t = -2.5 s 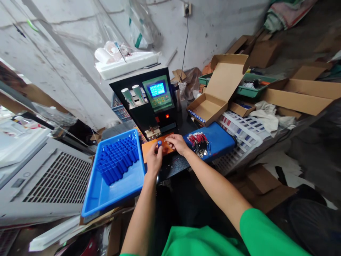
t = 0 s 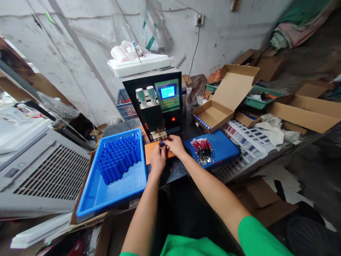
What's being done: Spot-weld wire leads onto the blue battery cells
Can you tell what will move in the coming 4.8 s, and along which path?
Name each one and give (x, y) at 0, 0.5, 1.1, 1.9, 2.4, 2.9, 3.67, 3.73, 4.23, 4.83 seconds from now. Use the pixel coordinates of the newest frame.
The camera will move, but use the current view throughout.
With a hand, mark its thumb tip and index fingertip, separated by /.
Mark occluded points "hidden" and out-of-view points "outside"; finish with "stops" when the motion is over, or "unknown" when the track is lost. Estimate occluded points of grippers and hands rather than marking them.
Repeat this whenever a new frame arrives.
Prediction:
blue battery cell: (162, 144) (162, 145) (163, 145) (166, 145) (167, 145) (167, 144) (192, 112) (192, 112) hidden hidden
open cardboard box with lid holding blue cells: (221, 103) (221, 103) (221, 103) (221, 103) (221, 103) (221, 103) (221, 103) (221, 103) (219, 104) (208, 102)
right hand: (162, 139)/(166, 143) (162, 141)/(164, 143) (169, 144)/(168, 139) (165, 147)/(165, 145) (168, 145)/(170, 145) (166, 145)/(165, 143) (193, 109)/(193, 112) (193, 108)/(192, 112) (227, 108)/(232, 105) (218, 106)/(218, 106)

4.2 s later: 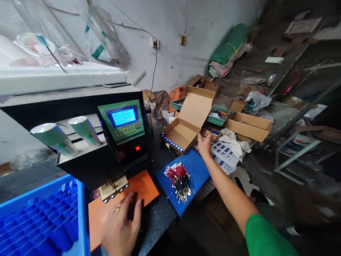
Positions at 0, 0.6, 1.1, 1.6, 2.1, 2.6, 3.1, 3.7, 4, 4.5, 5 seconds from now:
open cardboard box with lid holding blue cells: (189, 124) (178, 122) (175, 124) stops
left hand: (139, 200)/(133, 193) (136, 198)/(132, 192) (139, 197)/(133, 192) (163, 167)/(163, 164) (168, 156)/(166, 154) (166, 158)/(164, 152) (164, 161)/(165, 153) (165, 160)/(166, 151) (166, 158)/(164, 149) (166, 160)/(165, 152) (164, 159)/(163, 156)
right hand: (199, 130)/(202, 126) (190, 127)/(189, 126) (193, 138)/(191, 136) (194, 140)/(191, 138) stops

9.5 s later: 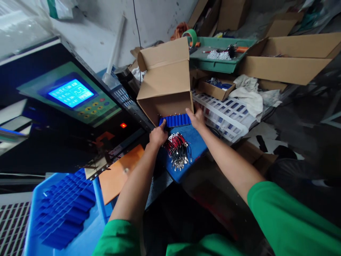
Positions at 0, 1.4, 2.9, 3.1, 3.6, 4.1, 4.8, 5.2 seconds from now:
open cardboard box with lid holding blue cells: (166, 86) (165, 92) (170, 102) stops
small wire lead with metal tab: hidden hidden (146, 194) (141, 195) (139, 210) (126, 238) (147, 231) (149, 229)
left hand: (165, 131)/(163, 119) (132, 159)/(136, 151) (151, 225)/(157, 221) (143, 221)/(149, 214) (143, 221)/(146, 210) (126, 241)/(135, 236) (79, 239)/outside (81, 239)/outside
right hand: (186, 107)/(187, 103) (186, 108)/(187, 103) (146, 194)/(148, 192) (141, 196)/(145, 196) (129, 208)/(139, 203) (124, 239)/(130, 233) (133, 242)/(143, 230) (137, 243)/(146, 229)

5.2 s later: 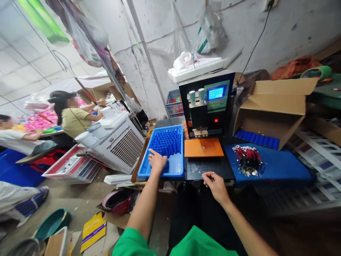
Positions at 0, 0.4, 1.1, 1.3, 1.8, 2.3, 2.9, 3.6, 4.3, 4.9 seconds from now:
handful of blue battery cells: hidden hidden (150, 152) (157, 150) (183, 131) (187, 131) (188, 131) stops
small wire lead with metal tab: (208, 176) (208, 176) (208, 175) (207, 174) (206, 174) (206, 174) (207, 174) (206, 173) (206, 173) (216, 155)
left hand: (163, 156)/(148, 149) (159, 157)/(147, 151) (156, 149)/(153, 149) (161, 146)/(157, 146) (190, 129)/(185, 127) (193, 128)/(188, 127) (194, 133)/(191, 128) (194, 135)/(184, 128) (188, 139)/(185, 134) (203, 140)/(202, 138)
right hand: (202, 174)/(202, 177) (203, 174)/(203, 177) (203, 173)/(203, 176) (203, 172)/(203, 176) (203, 171)/(201, 175) (204, 171)/(202, 175) (205, 172)/(203, 176) (203, 172)/(202, 175) (203, 172)/(202, 174) (214, 153)/(213, 156)

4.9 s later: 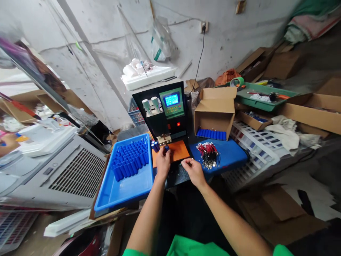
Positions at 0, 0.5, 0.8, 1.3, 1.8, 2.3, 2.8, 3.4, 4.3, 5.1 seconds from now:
small wire lead with metal tab: (184, 162) (171, 144) (169, 144) (169, 144) (169, 144) hidden hidden hidden hidden hidden
left hand: (170, 149)/(170, 147) (170, 149)/(169, 145) (169, 149)/(169, 146) (169, 149)/(169, 146) (169, 149)/(168, 145) (170, 149)/(169, 146) (166, 154)/(167, 152) (167, 156)/(168, 155) (172, 155)/(172, 147) (170, 149)/(170, 147)
right hand: (182, 162)/(182, 164) (170, 142)/(170, 144) (169, 143)/(169, 145) (168, 143)/(168, 145) (168, 143)/(168, 145) (171, 146)/(172, 148) (174, 145)/(176, 150) (173, 147)/(176, 151) (176, 144)/(178, 147) (172, 143)/(174, 146)

